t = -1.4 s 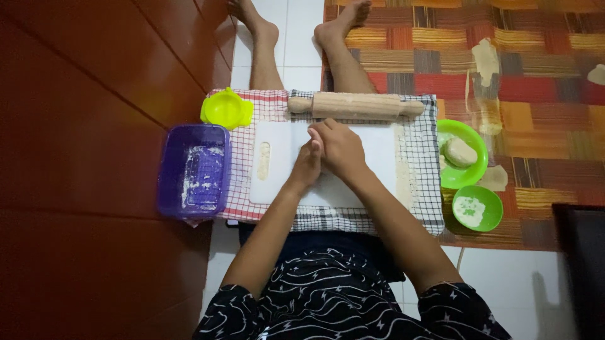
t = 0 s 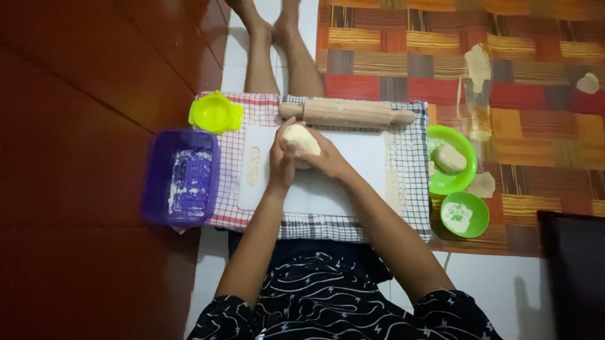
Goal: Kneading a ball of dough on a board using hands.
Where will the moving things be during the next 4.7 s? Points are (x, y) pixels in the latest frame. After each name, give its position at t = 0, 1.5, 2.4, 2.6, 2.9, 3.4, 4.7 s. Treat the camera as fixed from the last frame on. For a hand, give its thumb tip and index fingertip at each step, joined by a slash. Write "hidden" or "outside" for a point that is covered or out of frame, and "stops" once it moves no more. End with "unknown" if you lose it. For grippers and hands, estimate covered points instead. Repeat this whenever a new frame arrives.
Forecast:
left hand: (286, 142)/(293, 118) (304, 139)/(295, 119) (303, 147)/(290, 114) (304, 147)/(292, 115) (312, 150)/(297, 118) stops
right hand: (295, 157)/(297, 129) (300, 144)/(293, 126) (303, 139)/(299, 128) (303, 138)/(301, 127) (305, 142)/(301, 128) (307, 137)/(304, 127) (311, 133)/(300, 114)

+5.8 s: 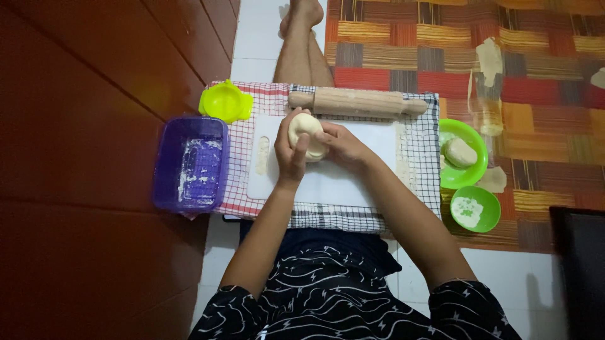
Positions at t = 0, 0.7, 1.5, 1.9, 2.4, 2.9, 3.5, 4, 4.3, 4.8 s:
large ball of pale dough: (308, 136) (311, 137) (312, 138) (319, 136) (317, 142) (317, 139) (313, 140) (314, 140) (314, 142) (313, 148)
left hand: (305, 135)/(300, 110) (310, 132)/(307, 113) (304, 133)/(307, 111) (322, 144)/(318, 114) (302, 135)/(320, 118) (307, 136)/(317, 114) (298, 132)/(306, 109) (305, 137)/(309, 112) (283, 133)/(302, 110) (295, 130)/(314, 117)
right hand: (311, 132)/(300, 131) (313, 140)/(305, 128) (313, 143)/(305, 126) (308, 149)/(307, 127) (317, 134)/(304, 127) (312, 138)/(307, 120) (313, 139)/(305, 118) (313, 136)/(311, 119) (321, 130)/(311, 116) (315, 129)/(306, 120)

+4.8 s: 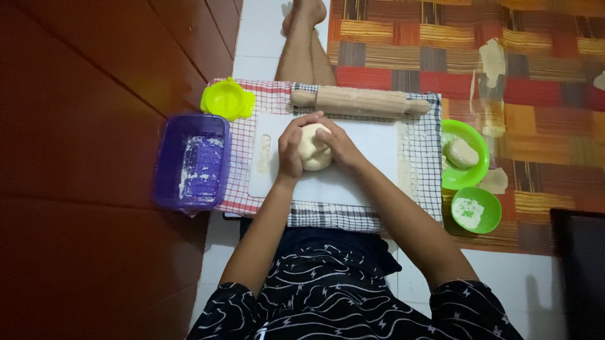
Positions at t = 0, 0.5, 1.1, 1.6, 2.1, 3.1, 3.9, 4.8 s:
large ball of pale dough: (315, 146) (314, 144) (319, 149) (320, 151) (335, 139) (343, 145) (319, 148) (308, 142)
left hand: (298, 128)/(316, 115) (320, 131)/(315, 113) (326, 139)/(321, 129) (303, 129)/(299, 122) (337, 130)/(328, 117) (364, 155)/(339, 123) (324, 139)/(314, 127) (308, 126)/(301, 117)
right hand: (317, 127)/(309, 118) (315, 129)/(308, 116) (344, 112)/(312, 109) (336, 113)/(302, 128) (340, 107)/(309, 119) (335, 105)/(312, 122) (340, 107)/(302, 125) (315, 136)/(295, 139)

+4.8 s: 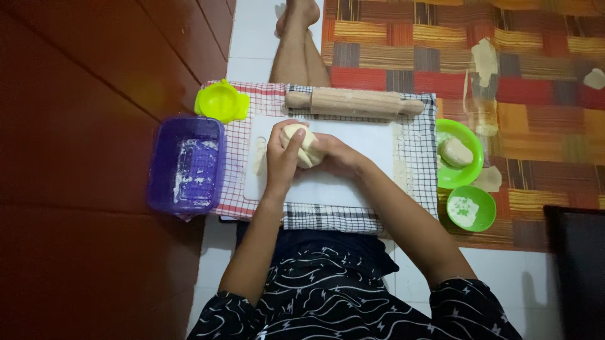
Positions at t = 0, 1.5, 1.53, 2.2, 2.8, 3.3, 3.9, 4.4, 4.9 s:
large ball of pale dough: (302, 145) (305, 159) (305, 160) (309, 171) (306, 181) (306, 185) (307, 183) (298, 149) (302, 166)
left hand: (303, 130)/(295, 121) (279, 157)/(289, 140) (276, 156)/(289, 141) (277, 153)/(302, 159) (300, 144)/(326, 136) (282, 133)/(293, 128) (279, 138)/(311, 152) (270, 150)/(291, 142) (285, 155)/(296, 143)
right hand: (310, 140)/(290, 142) (333, 134)/(317, 140) (332, 134)/(316, 142) (348, 152)/(331, 138) (317, 172)/(312, 133) (304, 171)/(292, 164) (314, 159)/(308, 169) (314, 150)/(308, 131) (321, 147)/(304, 153)

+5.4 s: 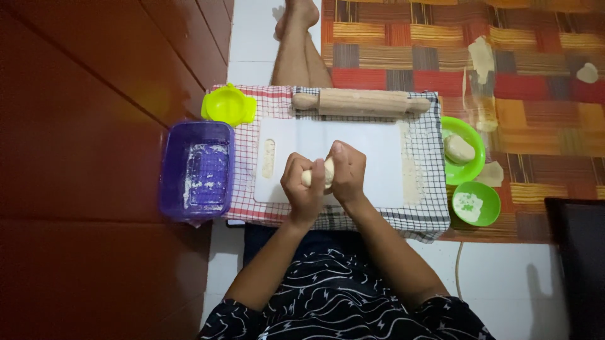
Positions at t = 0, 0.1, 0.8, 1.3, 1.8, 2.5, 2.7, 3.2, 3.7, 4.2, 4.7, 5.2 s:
large ball of pale dough: (321, 175) (321, 175) (329, 177) (315, 170) (331, 174) (326, 185) (325, 188) (319, 195) (327, 184) (321, 159) (328, 176) (325, 176)
left hand: (320, 159)/(315, 177) (320, 161)/(318, 176) (354, 181)/(343, 148) (287, 152)/(300, 156) (308, 173)/(304, 136) (312, 161)/(331, 141) (317, 155)/(316, 130) (288, 143)/(292, 132) (291, 139)/(318, 141) (308, 149)/(321, 149) (316, 146)/(329, 144) (331, 161)/(310, 139)
right hand: (337, 143)/(327, 169) (339, 145)/(323, 166) (364, 147)/(341, 111) (339, 150)/(319, 141) (369, 142)/(346, 159) (352, 168)/(326, 123) (346, 179)/(315, 127) (326, 200)/(308, 175) (355, 162)/(326, 166) (339, 151)/(330, 139) (326, 151)/(312, 151) (341, 147)/(325, 163)

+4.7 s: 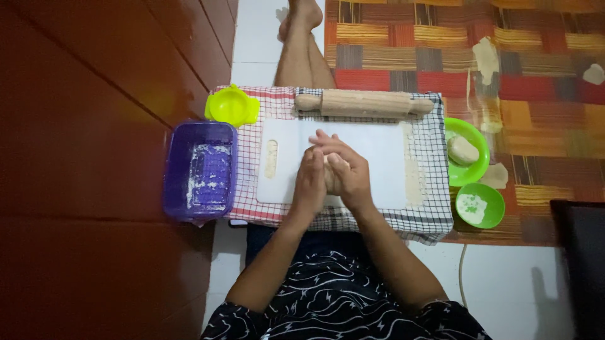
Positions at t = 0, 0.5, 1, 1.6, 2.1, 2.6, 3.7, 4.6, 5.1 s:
large ball of pale dough: (330, 177) (328, 177) (325, 177) (324, 186) (336, 177) (330, 153) (341, 173) (345, 169) (347, 182)
left hand: (318, 147)/(331, 145) (333, 162)/(313, 140) (305, 151)/(319, 144) (310, 150)/(329, 150) (301, 150)/(333, 157) (332, 168)/(319, 152) (299, 165)/(343, 170) (329, 157)/(345, 177) (340, 180)/(351, 178)
right hand: (328, 152)/(315, 152) (343, 147)/(327, 163) (352, 149)/(314, 138) (330, 148)/(318, 171) (360, 140)/(344, 155) (352, 146)/(354, 122) (332, 176)/(325, 156) (326, 171)/(315, 159) (346, 228)/(327, 134)

